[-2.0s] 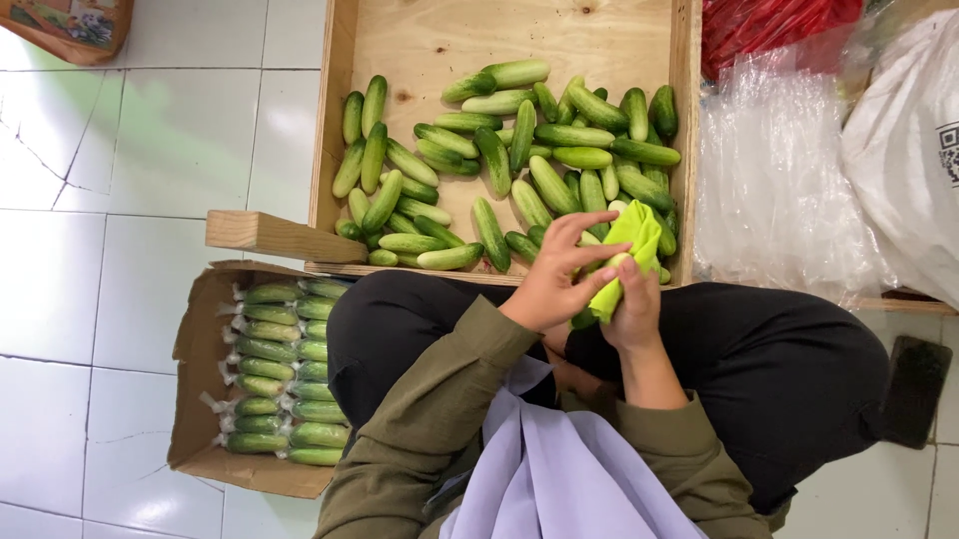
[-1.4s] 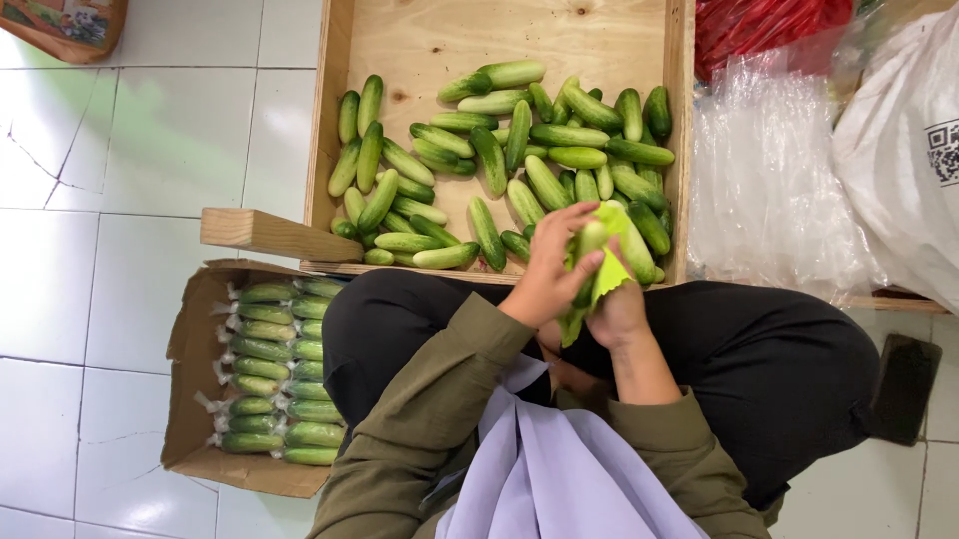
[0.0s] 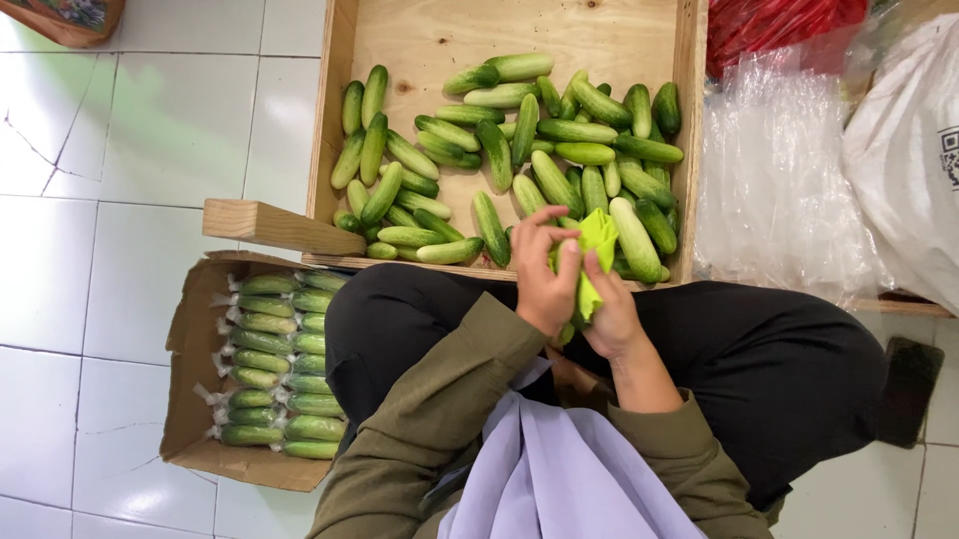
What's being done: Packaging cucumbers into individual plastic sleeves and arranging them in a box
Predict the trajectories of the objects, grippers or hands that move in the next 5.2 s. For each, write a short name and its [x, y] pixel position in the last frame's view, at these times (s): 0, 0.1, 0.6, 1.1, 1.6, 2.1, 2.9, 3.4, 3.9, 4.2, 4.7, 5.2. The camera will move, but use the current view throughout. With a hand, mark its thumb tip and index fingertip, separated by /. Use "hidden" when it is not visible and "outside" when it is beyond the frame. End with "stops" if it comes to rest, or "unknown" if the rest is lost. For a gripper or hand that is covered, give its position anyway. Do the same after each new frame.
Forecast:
green cucumber: [571, 281] [562, 277] [568, 261] [581, 272] [546, 239] [562, 248] [701, 306] [700, 305] [690, 309] [715, 304] [659, 300] [681, 299]
lime green cloth: [595, 255] [584, 258] [598, 259] [604, 257] [566, 276] [575, 289] [575, 244] stops
clear plastic sleeve: hidden hidden hidden hidden hidden hidden hidden hidden [721, 193] [700, 250] [644, 250] [626, 249]
left hand: [569, 239]/[579, 243] [557, 229]/[566, 232] [548, 217]/[593, 214] [591, 236]/[602, 222] [550, 209]/[550, 198] [553, 216]/[554, 208] [733, 218]/[743, 239] [746, 224]/[739, 225] [689, 236]/[695, 229] [668, 293]/[676, 285] [634, 267]/[616, 232] [615, 231]/[619, 209]
right hand: [590, 241]/[562, 251] [578, 249]/[552, 256] [590, 238]/[575, 265] [616, 242]/[583, 255] [566, 249]/[544, 277] [563, 300]/[592, 253] [687, 316]/[693, 298] [687, 317]/[687, 300] [673, 318]/[678, 300] [713, 294]/[702, 285] [617, 301]/[649, 289] [635, 296]/[663, 288]

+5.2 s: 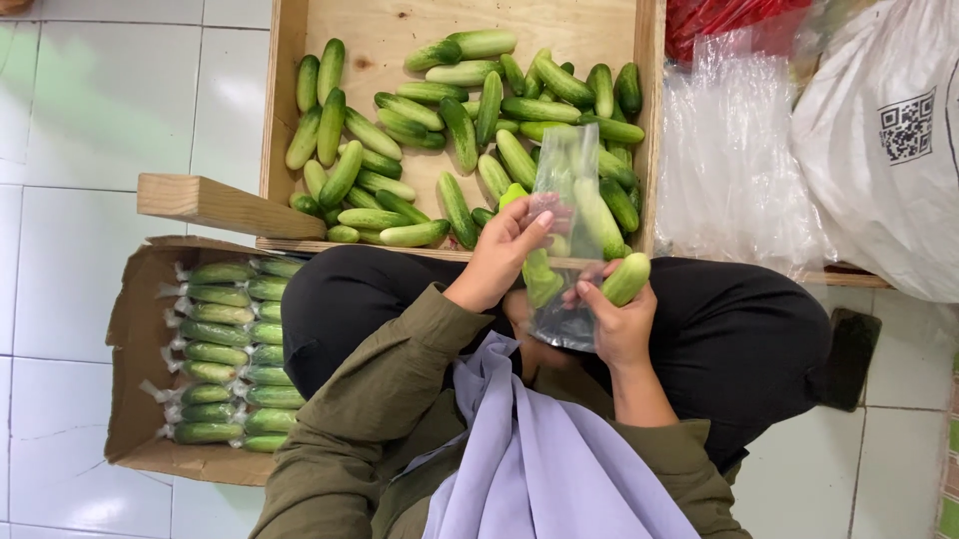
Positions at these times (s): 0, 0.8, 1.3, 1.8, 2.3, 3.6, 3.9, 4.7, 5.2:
green cucumber: [620, 283] [701, 278] [606, 257] [553, 245] [545, 270] [545, 267] [555, 294] [510, 223] [511, 228]
clear plastic sleeve: [566, 235] [598, 244] [585, 252] [543, 281] [553, 268] [589, 229] [599, 278] [494, 158] [481, 159]
left hand: [553, 216]/[558, 195] [562, 249]/[570, 244] [572, 263]/[577, 237] [561, 272]/[557, 239] [570, 281]/[574, 241] [570, 279]/[563, 258] [585, 307]/[565, 288] [525, 204]/[511, 187] [527, 208]/[510, 188]
right hand: [577, 282]/[604, 273] [694, 308]/[756, 293] [613, 269]/[627, 244] [593, 239]/[609, 217] [587, 249]/[596, 258] [591, 275]/[571, 229] [665, 222]/[671, 214] [585, 242]/[549, 210] [553, 240]/[546, 234]

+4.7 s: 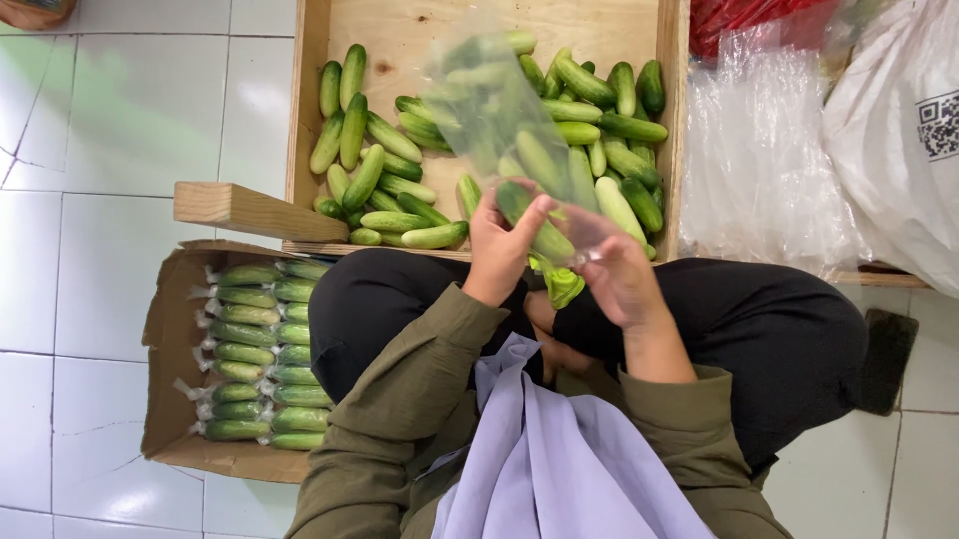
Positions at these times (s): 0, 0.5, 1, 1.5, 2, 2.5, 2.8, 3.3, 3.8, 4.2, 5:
green cucumber: [533, 222] [536, 226] [526, 233] [517, 241] [520, 240] [522, 233] [517, 233] [543, 225] [531, 235] [528, 226] [542, 307]
clear plastic sleeve: [517, 157] [504, 158] [500, 166] [487, 165] [474, 167] [469, 169] [460, 187] [488, 172] [482, 179] [480, 175] [585, 249]
left hand: [549, 203]/[535, 185] [551, 206]/[534, 187] [534, 193]/[534, 172] [504, 179]/[523, 183] [497, 176]/[514, 195] [496, 178]/[513, 190] [442, 164]/[460, 156] [330, 171]/[369, 126] [523, 187]/[533, 185] [521, 183]/[526, 189] [593, 265]/[588, 265]
right hand: [611, 240]/[572, 208] [576, 238]/[569, 232] [582, 242]/[562, 214] [569, 260]/[552, 220] [504, 282]/[504, 248] [538, 259]/[533, 234] [551, 255]/[544, 232] [575, 247]/[567, 222] [555, 255]/[552, 223] [544, 254]/[556, 220] [569, 265]/[561, 222]

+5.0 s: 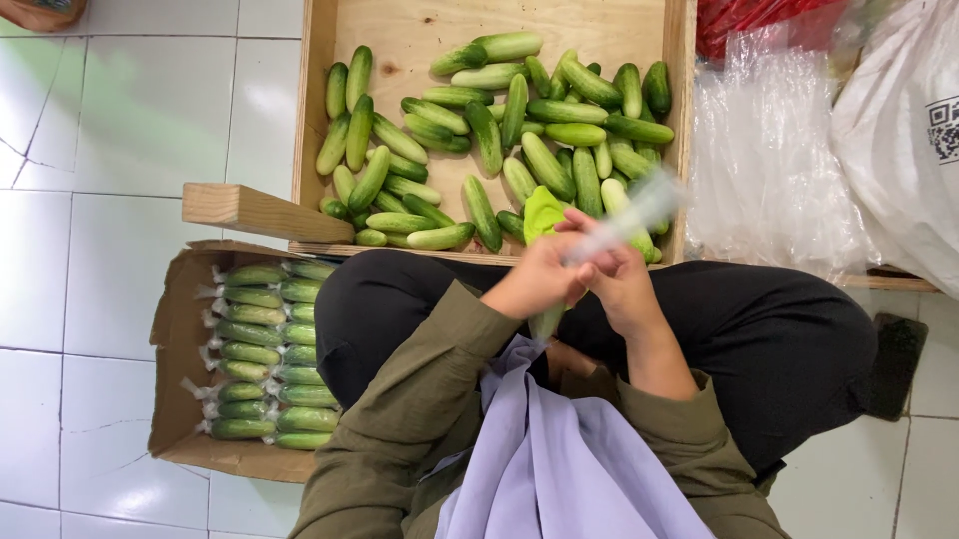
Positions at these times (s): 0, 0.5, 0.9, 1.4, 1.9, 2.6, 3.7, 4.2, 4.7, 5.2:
green cucumber: [548, 310] [555, 326] [551, 313] [536, 261] [521, 251] [524, 322] [576, 266] [574, 228] [584, 221] [597, 227]
clear plastic sleeve: [592, 252] [604, 285] [590, 253] [524, 195] [495, 194] [568, 291] [584, 247] [570, 222] [578, 216] [592, 227]
left hand: [601, 268]/[596, 268] [631, 295]/[609, 308] [599, 245]/[600, 274] [515, 182]/[532, 218] [479, 172]/[503, 202] [602, 266]/[577, 291] [590, 244]/[593, 236] [569, 209]/[564, 202] [570, 214]/[564, 210] [592, 242]/[590, 232]
right hand: [577, 268]/[568, 225] [662, 232]/[639, 262] [718, 212]/[675, 191] [519, 279]/[522, 255] [526, 279]/[521, 271] [610, 265]/[607, 254] [659, 220]/[656, 213] [542, 243]/[543, 233] [569, 232]/[573, 223] [603, 227]/[606, 232]

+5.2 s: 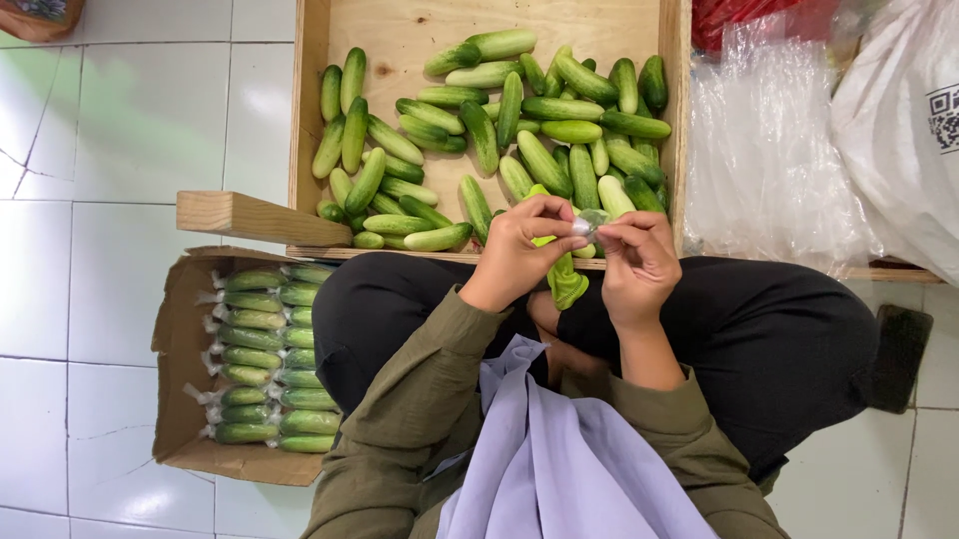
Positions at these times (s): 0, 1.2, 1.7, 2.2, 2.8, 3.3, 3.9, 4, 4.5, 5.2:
green cucumber: [590, 226] [580, 252] [549, 267] [550, 280] [560, 282] [571, 282] [571, 291] [569, 291] [565, 270] [549, 256]
clear plastic sleeve: [586, 226] [577, 246] [552, 255] [553, 270] [562, 274] [574, 275] [575, 287] [575, 286] [564, 261] [542, 246]
left hand: [586, 241]/[584, 230] [575, 255]/[570, 240] [560, 226]/[563, 215] [563, 228]/[570, 221] [571, 244]/[579, 234] [581, 248]/[586, 240] [613, 235]/[613, 234] [618, 240]/[617, 237] [562, 196]/[561, 197] [470, 193]/[462, 175]
right hand: [596, 226]/[599, 231] [587, 232]/[576, 219] [568, 230]/[575, 238] [567, 244]/[574, 241] [576, 239]/[574, 235] [592, 231]/[584, 240] [627, 213]/[617, 234] [634, 212]/[623, 233] [583, 232]/[546, 256] [559, 240]/[538, 270]

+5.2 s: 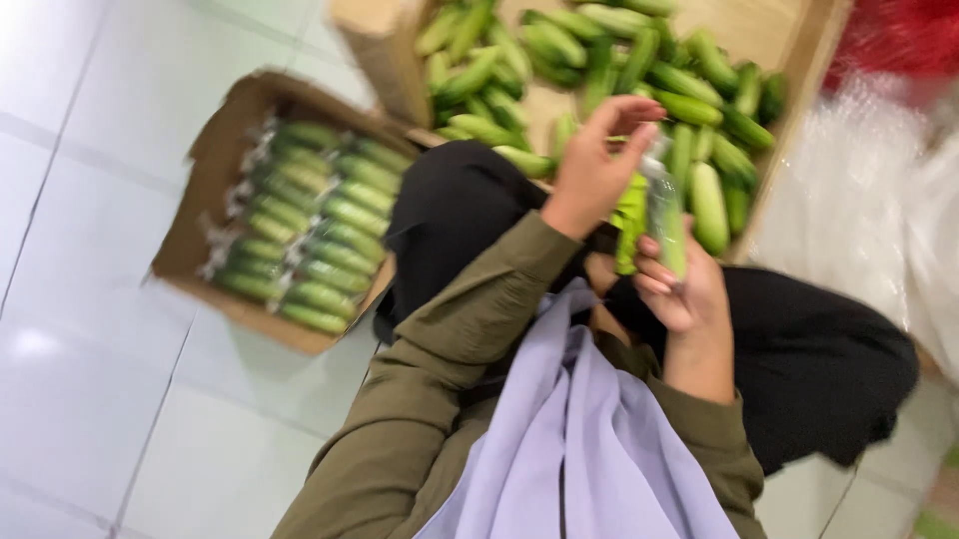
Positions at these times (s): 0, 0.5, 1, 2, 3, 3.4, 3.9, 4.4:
green cucumber: [667, 229] [493, 184] [311, 124] [349, 141] [318, 141] hidden hidden hidden
lime green cloth: [629, 222] [629, 222] [629, 222] [629, 222] [629, 222] [629, 222] [629, 222] [645, 194]
clear plastic sleeve: [664, 217] [484, 172] [304, 119] [346, 140] [315, 139] hidden hidden hidden
left hand: [651, 132]/[651, 111] [352, 178]/[355, 169] [339, 153]/[330, 137] [349, 167]/[339, 162] [331, 159]/[318, 129] [340, 170]/[330, 136] [410, 155]/[402, 139] [671, 139]/[669, 124]
right hand: [683, 216]/[650, 239] [516, 191]/[495, 171] [317, 156]/[319, 111] [350, 142]/[351, 137] [319, 161]/[319, 143] [285, 173]/[272, 141] [521, 199]/[507, 176] [617, 235]/[643, 201]

